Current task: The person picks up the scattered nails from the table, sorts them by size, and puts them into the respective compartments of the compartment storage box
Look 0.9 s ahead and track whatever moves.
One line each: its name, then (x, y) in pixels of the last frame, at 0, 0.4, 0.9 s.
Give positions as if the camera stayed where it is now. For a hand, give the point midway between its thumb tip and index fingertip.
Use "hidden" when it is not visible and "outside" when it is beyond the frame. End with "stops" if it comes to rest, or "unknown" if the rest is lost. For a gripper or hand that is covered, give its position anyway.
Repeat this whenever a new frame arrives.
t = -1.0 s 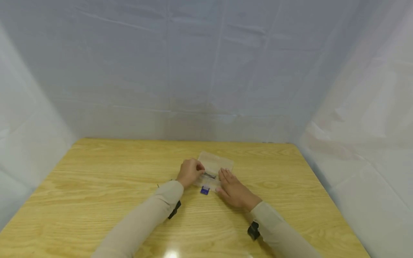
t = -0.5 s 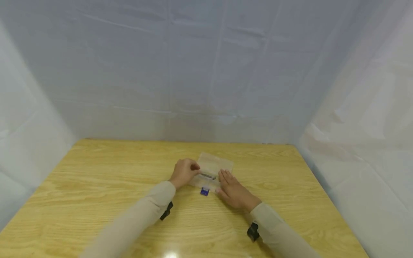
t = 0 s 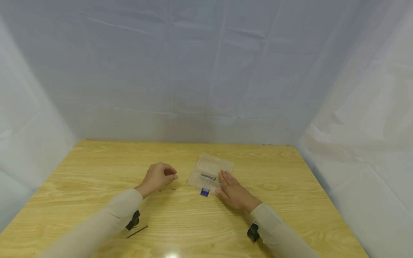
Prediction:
left hand: (173, 173) (155, 188) unknown

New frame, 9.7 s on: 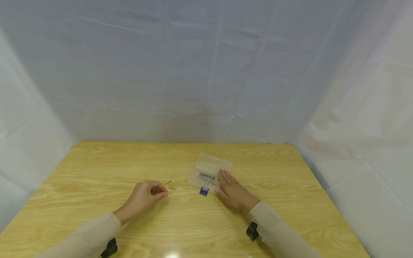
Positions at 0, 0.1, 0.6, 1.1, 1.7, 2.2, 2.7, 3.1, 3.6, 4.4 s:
short dark nail: (170, 193) (175, 189) (192, 180) (198, 179) stops
left hand: (164, 191) (168, 189) (185, 178) (192, 177) (193, 177) (180, 175) (160, 178) (154, 182) (155, 184) (159, 183)

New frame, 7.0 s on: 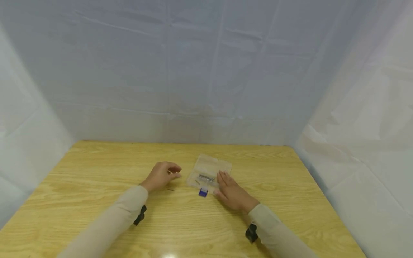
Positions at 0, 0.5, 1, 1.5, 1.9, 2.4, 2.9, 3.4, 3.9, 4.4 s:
short dark nail: (167, 183) (167, 183) (168, 183) (168, 184) (168, 185) (170, 182) (185, 177) (195, 180) (196, 181) (197, 183)
left hand: (177, 171) (164, 177) (162, 184) (162, 183) (161, 184) (164, 181) (178, 176) (187, 178) (188, 178) (186, 176)

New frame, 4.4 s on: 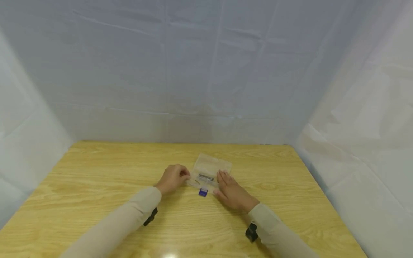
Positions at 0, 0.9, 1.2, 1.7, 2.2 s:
left hand: (185, 175) (169, 183) (166, 188) (166, 188) unknown

